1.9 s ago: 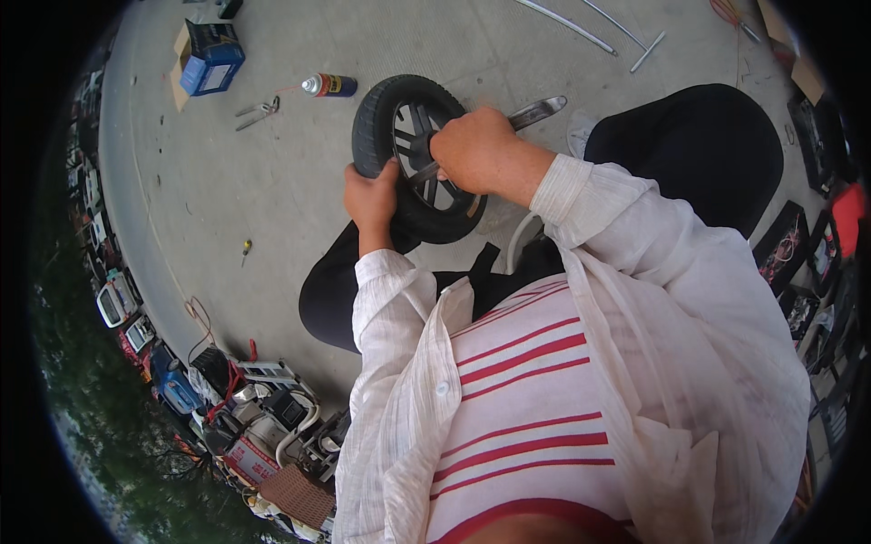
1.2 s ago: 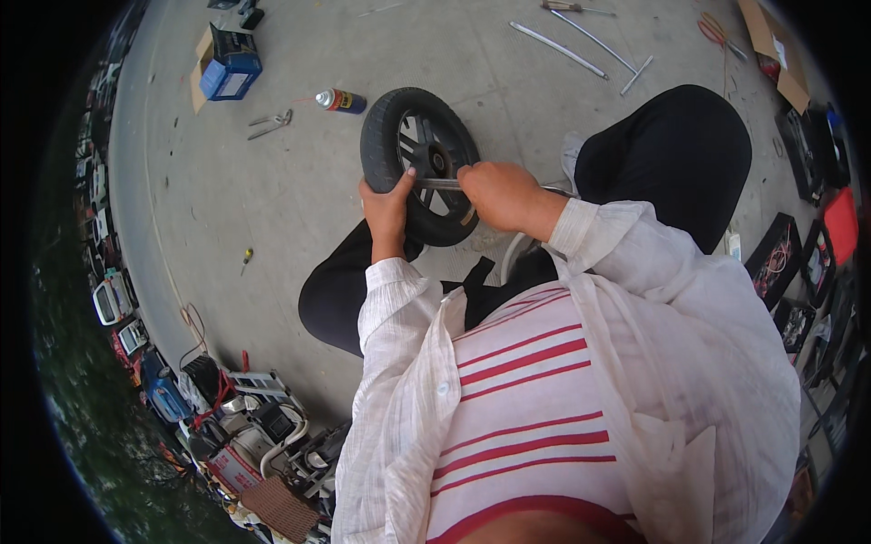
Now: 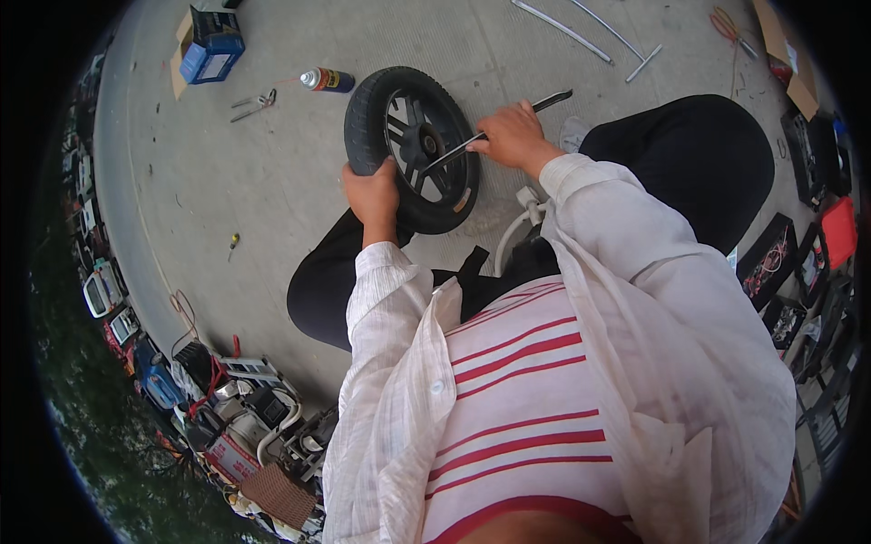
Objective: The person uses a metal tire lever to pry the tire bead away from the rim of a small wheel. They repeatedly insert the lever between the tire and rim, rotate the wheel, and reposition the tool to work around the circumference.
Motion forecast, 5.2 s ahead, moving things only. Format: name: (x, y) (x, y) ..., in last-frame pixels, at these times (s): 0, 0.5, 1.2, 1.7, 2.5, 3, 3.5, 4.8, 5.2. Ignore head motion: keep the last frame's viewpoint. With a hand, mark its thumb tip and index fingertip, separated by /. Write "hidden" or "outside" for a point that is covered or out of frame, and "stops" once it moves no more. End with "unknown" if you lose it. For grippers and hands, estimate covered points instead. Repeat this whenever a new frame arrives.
small black wheel with tire: (412, 148) (417, 147) (417, 142) (409, 134) (411, 140) (412, 127) (407, 122) (404, 124) (413, 128)
flat metal tire lever: (493, 132) (468, 136) (461, 145) (496, 171) (499, 196) (494, 177) (488, 173) (514, 142) (496, 146)
left hand: (391, 157)/(361, 159) (407, 172)/(373, 165) (405, 168)/(371, 162) (383, 132)/(356, 135) (365, 131)/(350, 142) (398, 135)/(361, 137) (397, 130)/(359, 138) (389, 137)/(360, 138) (408, 159)/(373, 147)
right hand: (473, 150)/(487, 140) (460, 165)/(460, 148) (451, 178)/(453, 160) (465, 187)/(484, 181) (494, 207)/(491, 199) (488, 183)/(492, 181) (482, 181)/(487, 177) (510, 152)/(512, 149) (501, 145)/(500, 148)

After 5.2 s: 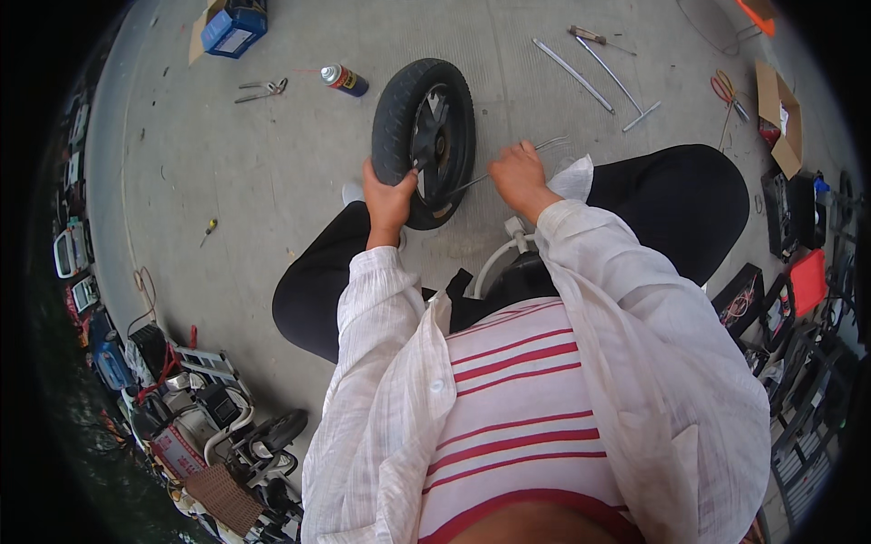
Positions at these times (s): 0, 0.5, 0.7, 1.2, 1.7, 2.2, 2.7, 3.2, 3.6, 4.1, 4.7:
small black wheel with tire: (425, 141) (434, 142) (437, 141) (428, 140) (423, 131) (421, 123) (417, 117) (434, 130) (433, 129) (439, 125) (447, 102)
flat metal tire lever: (497, 173) (483, 159) (480, 153) (484, 178) (486, 222) (494, 212) (488, 202) (500, 193) (502, 192) (529, 186) (525, 178)
left hand: (415, 171)/(382, 153) (428, 182)/(395, 157) (430, 183)/(398, 157) (411, 172)/(382, 154) (401, 144)/(373, 136) (383, 125)/(360, 123) (412, 141)/(363, 136) (425, 159)/(376, 127) (426, 146)/(382, 131) (437, 138)/(392, 129) (445, 104)/(400, 97)
right hand: (501, 173)/(500, 175) (482, 164)/(482, 166) (478, 158)/(478, 161) (482, 181)/(482, 183) (477, 233)/(482, 231) (482, 214)/(489, 217) (477, 205)/(485, 207) (490, 200)/(496, 198) (486, 199)/(500, 201) (495, 192)/(516, 193) (495, 184)/(513, 188)

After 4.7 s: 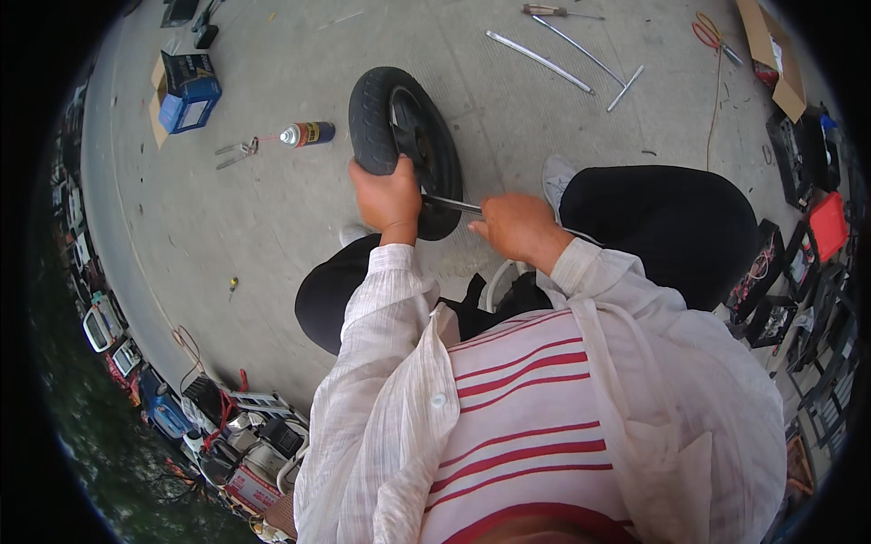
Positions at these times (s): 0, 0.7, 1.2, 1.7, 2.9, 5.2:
small black wheel with tire: (406, 151) (411, 161) (411, 206) (406, 202) (402, 204) (419, 208)
flat metal tire lever: (504, 214) (503, 218) (500, 239) (505, 211) (472, 141) (448, 163)
left hand: (403, 156)/(357, 158) (412, 175)/(367, 173) (413, 223)/(370, 216) (407, 206)/(358, 201) (404, 212)/(356, 201) (257, 455)/(220, 439)
right hand: (473, 229)/(494, 224) (485, 236)/(498, 226) (489, 256)/(499, 244) (490, 229)/(499, 218) (451, 167)/(464, 151) (443, 172)/(445, 159)

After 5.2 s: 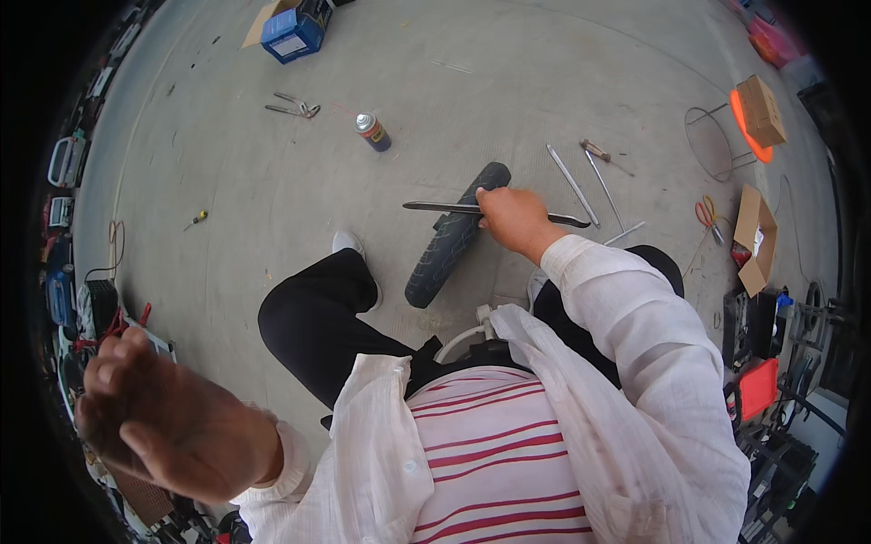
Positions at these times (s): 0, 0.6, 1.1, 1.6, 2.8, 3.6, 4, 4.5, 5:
small black wheel with tire: (455, 234) (442, 232) (439, 231) (427, 237) (433, 236) (431, 224) (439, 219) (443, 213) (435, 209)
flat metal tire lever: (498, 212) (502, 183) (503, 247) (466, 257) (449, 253) (456, 308) (467, 305) (476, 300) (469, 303)
left hand: (230, 314)/(196, 265) (415, 267)/(395, 228) (408, 270)/(395, 230) (391, 279)/(377, 247) (407, 270)/(383, 249) (414, 227)/(375, 216) (426, 235)/(392, 209) (433, 239)/(407, 219) (426, 240)/(395, 220)
right hand: (491, 216)/(497, 209) (502, 197)/(502, 188) (488, 252)/(493, 251) (457, 265)/(459, 266) (442, 268)/(443, 269) (459, 317)/(460, 319) (463, 312)/(466, 313) (473, 308)/(471, 306) (462, 306)/(464, 306)

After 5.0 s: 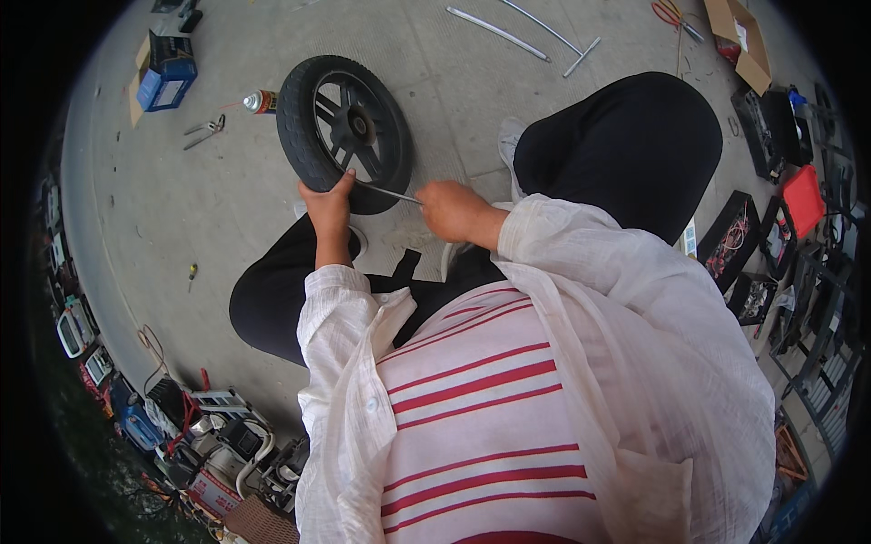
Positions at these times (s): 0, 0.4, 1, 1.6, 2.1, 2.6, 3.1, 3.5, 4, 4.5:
small black wheel with tire: (346, 133) (353, 151) (347, 152) (363, 146) (364, 146) (360, 148) (350, 146) (348, 143) (349, 140) (351, 133)
flat metal tire lever: (430, 204) (445, 193) (436, 190) (433, 159) (418, 157) (413, 163) (426, 206) (430, 226) (426, 200) (433, 190)
left hand: (351, 168)/(317, 168) (348, 181)/(311, 178) (329, 174)/(300, 175) (356, 190)/(320, 174) (359, 194)/(322, 175) (350, 196)/(318, 180) (332, 177)/(308, 170) (331, 163)/(303, 162) (307, 154)/(297, 156) (327, 159)/(304, 159)
right hand: (423, 210)/(428, 210) (430, 201)/(438, 202) (437, 202)/(438, 200) (427, 168)/(428, 170) (413, 167)/(414, 169) (406, 179)/(408, 181) (433, 218)/(430, 214) (429, 243)/(427, 241) (433, 211)/(430, 211) (425, 198)/(430, 196)

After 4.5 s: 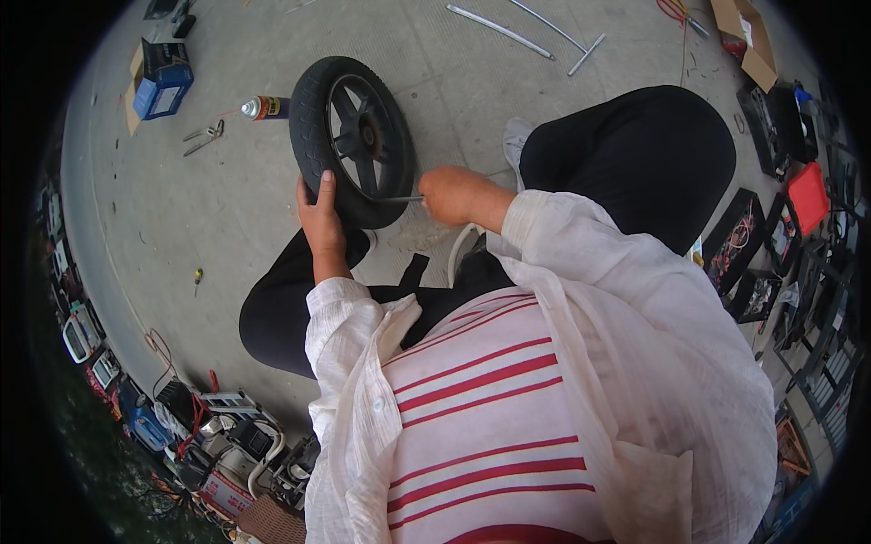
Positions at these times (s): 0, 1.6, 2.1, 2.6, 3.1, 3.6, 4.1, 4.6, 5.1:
small black wheel with tire: (352, 141) (357, 143) (350, 145) (349, 151) (343, 155) (366, 151) (366, 153) (357, 153) (348, 149)
flat metal tire lever: (438, 197) (460, 190) (436, 194) (437, 193) (467, 165) (430, 159) (414, 154) (412, 171) (430, 197)
left hand: (329, 170)/(306, 169) (359, 175)/(316, 178) (335, 167)/(296, 165) (338, 177)/(299, 171) (323, 185)/(291, 179) (360, 210)/(322, 189) (359, 211)/(321, 187) (341, 204)/(311, 191) (322, 179)/(302, 176)
right hand: (431, 206)/(436, 203) (431, 203)/(444, 201) (421, 202)/(433, 201) (421, 201)/(439, 197) (454, 173)/(459, 173) (423, 166)/(424, 171) (406, 169)/(410, 170) (406, 182)/(407, 183) (424, 213)/(422, 204)

